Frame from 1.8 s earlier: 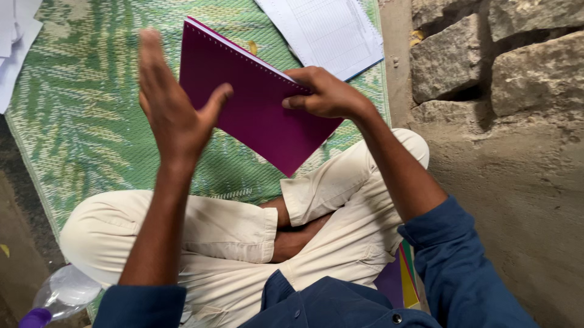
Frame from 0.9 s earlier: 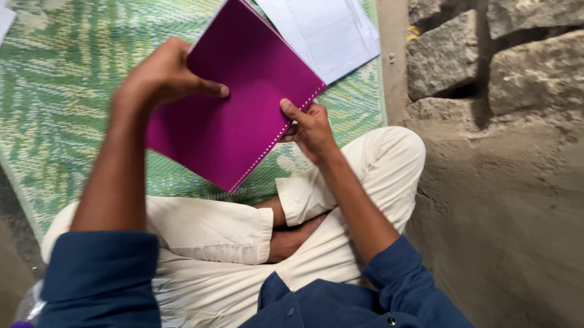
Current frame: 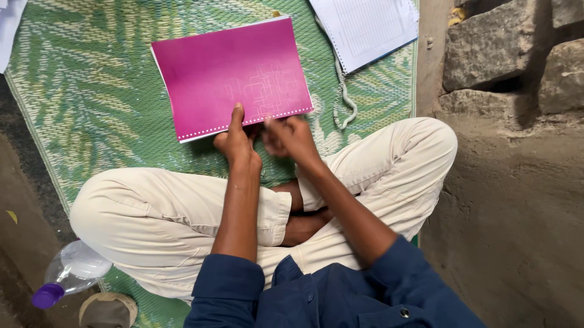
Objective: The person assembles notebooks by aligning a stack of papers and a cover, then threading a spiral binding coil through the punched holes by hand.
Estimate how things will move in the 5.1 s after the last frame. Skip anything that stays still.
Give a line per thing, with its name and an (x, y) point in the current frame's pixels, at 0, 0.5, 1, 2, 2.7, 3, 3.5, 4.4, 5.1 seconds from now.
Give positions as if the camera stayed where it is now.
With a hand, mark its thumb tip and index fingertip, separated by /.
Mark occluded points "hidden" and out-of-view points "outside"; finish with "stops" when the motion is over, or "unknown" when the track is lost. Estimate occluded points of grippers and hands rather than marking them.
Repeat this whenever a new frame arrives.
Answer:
magenta-covered punched paper stack: (233, 77) (219, 57) (258, 126) (281, 84) (269, 48) (266, 51) (267, 66) (263, 58) (265, 72)
white spiral binding coil: (256, 177) (254, 174) (425, 74) hidden (363, 70) (344, 78) (338, 69) (330, 70) (357, 92)
left hand: (238, 107)/(239, 111) (219, 81)/(208, 96) (241, 113)/(240, 100) (233, 73)/(224, 58) (212, 73)/(207, 53) (224, 72)/(212, 57) (225, 87)/(203, 69) (199, 69)/(206, 59) (216, 90)/(203, 69)
right hand: (268, 120)/(269, 132) (270, 181)/(270, 168) (393, 99)/(386, 73) (322, 78)/(326, 66) (323, 68)/(331, 51) (313, 74)/(315, 60) (315, 74)/(320, 57) (309, 61)/(309, 52) (319, 95)/(317, 80)

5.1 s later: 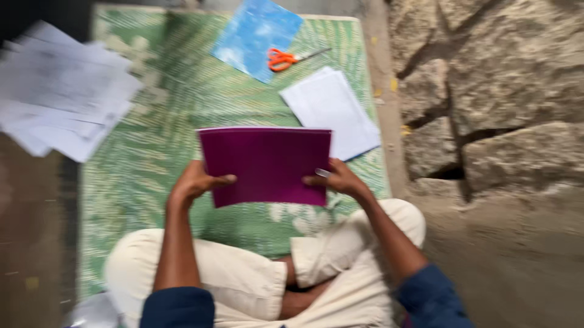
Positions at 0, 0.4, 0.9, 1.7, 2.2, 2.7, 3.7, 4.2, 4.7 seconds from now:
magenta-covered punched paper stack: (266, 166) (258, 186) (246, 199) (247, 204) stops
white spiral binding coil: (323, 173) (314, 192) (314, 186) (315, 168) (317, 169) (317, 169) (311, 171) stops
left hand: (232, 177)/(223, 164) (289, 164)/(273, 131) (280, 176)/(268, 175) (286, 178)/(282, 170) (287, 181)/(284, 171) (287, 181)/(285, 170) (287, 179)/(290, 167) (291, 179)/(288, 170) (292, 179)/(280, 174)
right hand: (306, 181)/(305, 172) (297, 201)/(295, 191) (294, 198)/(300, 181) (299, 170)/(299, 163) (300, 171)/(302, 169) (300, 164)/(301, 166) (296, 177)/(300, 168) stops

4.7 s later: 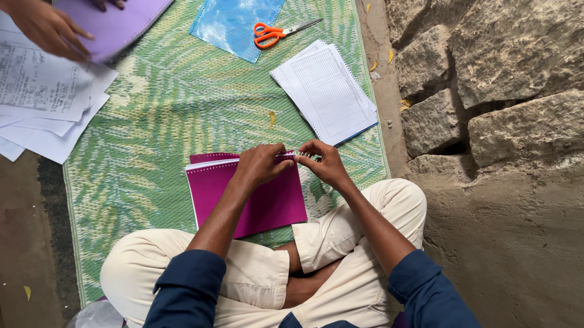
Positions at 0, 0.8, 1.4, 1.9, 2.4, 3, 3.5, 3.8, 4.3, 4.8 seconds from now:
magenta-covered punched paper stack: (248, 194) (250, 195) (249, 195) (264, 184) (298, 170) (257, 126) (261, 133) (261, 153) (269, 205) (267, 203)
white spiral binding coil: (312, 156) (310, 154) (309, 160) (323, 170) (361, 142) (320, 129) (326, 130) (339, 145) (337, 197) (331, 183)
left hand: (292, 164)/(279, 160) (292, 164)/(293, 154) (292, 167)/(290, 157) (256, 151)/(231, 107) (245, 150)/(255, 144) (228, 146)/(216, 132) (235, 145)/(228, 137) (221, 168)/(214, 157) (301, 171)/(288, 158) (305, 173)/(293, 172)
right hand: (297, 160)/(300, 154) (298, 160)/(297, 150) (297, 167)/(298, 154) (298, 185)/(296, 176) (336, 160)/(330, 149) (299, 129)/(299, 124) (300, 135)/(299, 128) (315, 156)/(317, 142) (314, 204)/(308, 190) (310, 193)/(307, 181)

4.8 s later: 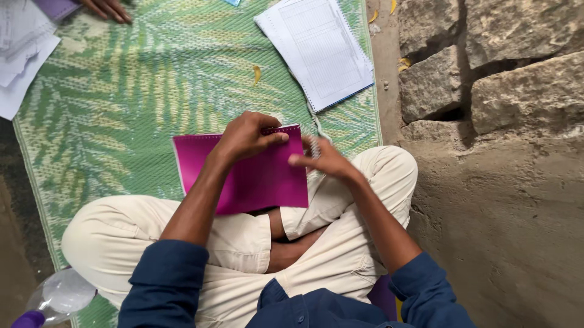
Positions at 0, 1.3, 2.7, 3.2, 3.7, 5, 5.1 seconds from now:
magenta-covered punched paper stack: (245, 171) (242, 170) (242, 168) (170, 143) (162, 151) (232, 166) (231, 167)
white spiral binding coil: (315, 150) (316, 126) (321, 127) (289, 116) (287, 114) (309, 132) (309, 131)
left hand: (287, 139)/(273, 137) (284, 140)/(274, 137) (285, 134)/(278, 133) (206, 117)/(202, 112) (191, 121)/(189, 114) (273, 138)/(266, 138) (275, 138)/(268, 139)
right hand: (292, 160)/(289, 148) (297, 128)/(292, 124) (310, 140)/(310, 130) (342, 129)/(360, 130) (352, 120)/(360, 124) (288, 128)/(281, 124) (289, 126)/(280, 129)

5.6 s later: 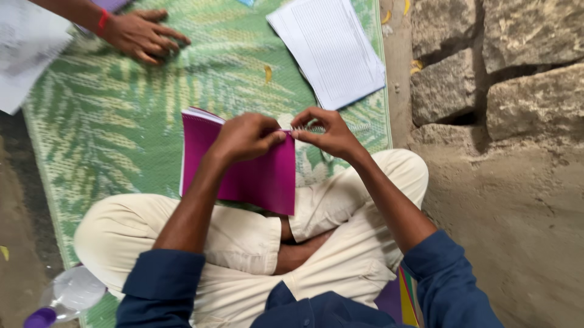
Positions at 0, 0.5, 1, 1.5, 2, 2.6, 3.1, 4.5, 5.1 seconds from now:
white spiral binding coil: (327, 128) (328, 130) (322, 125) (321, 130) (319, 133) (314, 133) (318, 137) (310, 129) (314, 133)

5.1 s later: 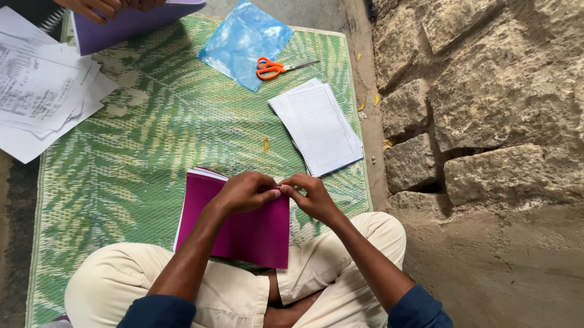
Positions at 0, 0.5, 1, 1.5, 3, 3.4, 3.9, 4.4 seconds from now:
right hand: (281, 190)/(279, 185) (285, 192)/(284, 185) (280, 191)/(281, 187) (282, 194)/(283, 189) (285, 199)/(286, 189) (286, 200)/(287, 194) (286, 198)/(287, 192) (289, 195)/(292, 194)

